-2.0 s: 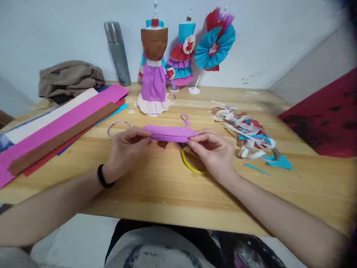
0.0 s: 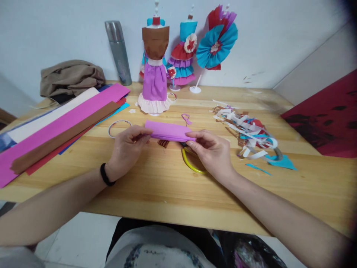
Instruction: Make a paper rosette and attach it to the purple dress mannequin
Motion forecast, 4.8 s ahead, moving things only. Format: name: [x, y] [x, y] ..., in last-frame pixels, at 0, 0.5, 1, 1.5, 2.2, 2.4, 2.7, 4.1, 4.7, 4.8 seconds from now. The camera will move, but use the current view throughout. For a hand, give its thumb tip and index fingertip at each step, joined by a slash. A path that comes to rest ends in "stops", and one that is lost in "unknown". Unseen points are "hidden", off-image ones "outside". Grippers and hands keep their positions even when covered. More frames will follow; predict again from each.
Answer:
right hand: [186, 141]/[185, 137] [186, 141]/[184, 141] [185, 141]/[188, 144] [184, 142]/[192, 143] [186, 141]/[189, 137] [187, 141]/[185, 136] [187, 140]/[184, 138] [184, 142]/[190, 141] [185, 142]/[185, 137] [186, 142]/[184, 137]

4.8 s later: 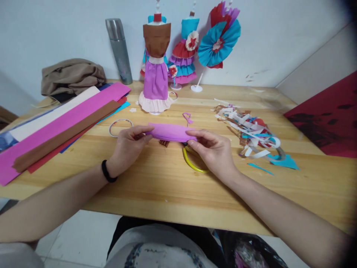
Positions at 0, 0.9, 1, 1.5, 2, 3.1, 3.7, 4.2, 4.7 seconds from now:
pleated purple paper: [171, 133] [168, 134] [168, 135] [170, 136] [172, 135] [172, 136] [171, 138] [171, 139] [173, 141]
left hand: [153, 136]/[155, 129] [152, 134]/[153, 129] [152, 134]/[152, 130] [153, 136]/[153, 133] [155, 136]/[153, 133] [151, 134]/[153, 132] [152, 135]/[154, 135] [154, 136]/[153, 138] [156, 140]/[155, 140]
right hand: [187, 141]/[185, 135] [186, 141]/[183, 139] [186, 141]/[184, 140] [186, 140]/[189, 140] [186, 140]/[191, 139] [186, 139]/[186, 135] [186, 140]/[187, 141] [187, 141]/[188, 143] [188, 142]/[190, 141]

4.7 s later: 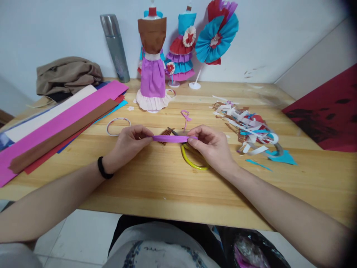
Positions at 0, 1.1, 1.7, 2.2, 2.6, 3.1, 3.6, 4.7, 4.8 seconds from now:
pleated purple paper: [171, 138] [172, 142] [171, 143] [170, 143] [171, 145] [171, 144] [170, 146] [165, 141] [165, 141]
left hand: [154, 139]/[153, 139] [149, 144]/[157, 143] [147, 147]/[154, 149] [161, 148]/[159, 144] [160, 148]/[162, 147] [160, 145]/[158, 146] [158, 146]/[162, 149] [155, 142]/[156, 144] [155, 142]/[156, 144]
right hand: [186, 139]/[187, 138] [187, 139]/[184, 142] [186, 140]/[183, 143] [185, 141]/[181, 144] [185, 142]/[180, 145] [184, 144]/[179, 146] [183, 144]/[178, 147] [189, 135]/[184, 134] [190, 135]/[183, 133]

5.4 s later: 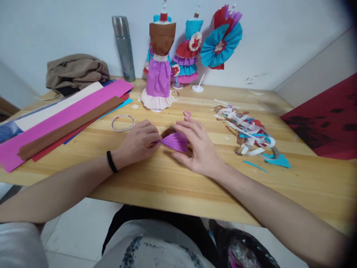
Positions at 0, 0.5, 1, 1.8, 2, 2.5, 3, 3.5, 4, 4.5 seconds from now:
pleated purple paper: [168, 141] [168, 148] [174, 139] [181, 130] [184, 128] [178, 110] [175, 109] [173, 105] [178, 107] [179, 110]
yellow and red handled scissors: [190, 151] [190, 151] [190, 151] [190, 151] [190, 151] [190, 142] [199, 129] [205, 117] [199, 129] [197, 129]
left hand: [161, 139]/[159, 143] [167, 147]/[166, 150] [159, 134]/[163, 124] [178, 128]/[174, 133] [178, 125]/[177, 129] [178, 114]/[177, 118] [175, 110]/[176, 114] [174, 106]/[176, 109] [178, 111]/[177, 112] [177, 113]/[178, 116]
right hand: [170, 152]/[171, 127] [171, 147]/[171, 150] [178, 139]/[177, 144] [182, 130]/[181, 133] [185, 128]/[183, 129] [195, 148]/[185, 136] [196, 137]/[190, 129] [198, 128]/[197, 125] [188, 138]/[194, 131] [187, 134]/[191, 130]

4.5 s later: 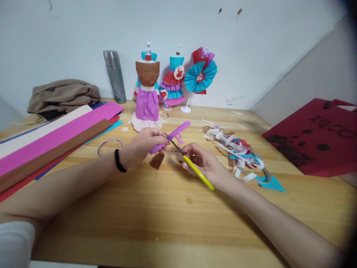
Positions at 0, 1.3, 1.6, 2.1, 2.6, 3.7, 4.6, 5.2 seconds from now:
pleated purple paper: [169, 138] [171, 133] [172, 138] [169, 141] [172, 139] [168, 133] [155, 116] [161, 122]
yellow and red handled scissors: [187, 159] [185, 161] [186, 165] [186, 165] [186, 165] [184, 162] [196, 138] [186, 145]
left hand: [167, 140]/[168, 143] [159, 134]/[161, 138] [161, 136]/[162, 141] [162, 139]/[163, 143] [171, 141]/[174, 132] [160, 130]/[161, 135] [156, 117]/[159, 118] [161, 126]/[161, 128]
right hand: [178, 164]/[183, 157] [187, 167]/[181, 154] [204, 137]/[198, 135] [172, 143]/[169, 142] [177, 138]/[174, 142] [192, 164]/[181, 158] [199, 146]/[190, 136] [177, 152]/[182, 142]

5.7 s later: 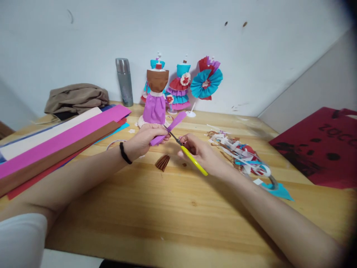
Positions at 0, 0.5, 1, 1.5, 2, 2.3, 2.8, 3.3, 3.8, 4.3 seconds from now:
pleated purple paper: [168, 130] [166, 135] [157, 146] [158, 143] [170, 143] [174, 144] [173, 145] [177, 144] [168, 134] [164, 138]
yellow and red handled scissors: [186, 150] [183, 154] [183, 157] [205, 151] [204, 167] stops
small pleated purple paper piece: hidden hidden [170, 134] [179, 146] [179, 146] hidden hidden hidden [173, 145] [170, 144]
left hand: [169, 133]/[169, 137] [167, 137]/[166, 140] [167, 142]/[167, 144] [172, 138]/[167, 142] [178, 141]/[181, 145] [179, 145]/[183, 139] [179, 148]/[186, 137] [178, 146]/[174, 148] [164, 136]/[162, 137] [162, 139]/[159, 139]
right hand: [174, 153]/[182, 149] [170, 156]/[181, 151] [174, 156]/[181, 155] [205, 150]/[205, 149] [187, 147]/[185, 146] [181, 147]/[179, 144] [179, 150]/[181, 152] [181, 145]/[181, 148] [177, 148]/[168, 144] [170, 146]/[165, 138]

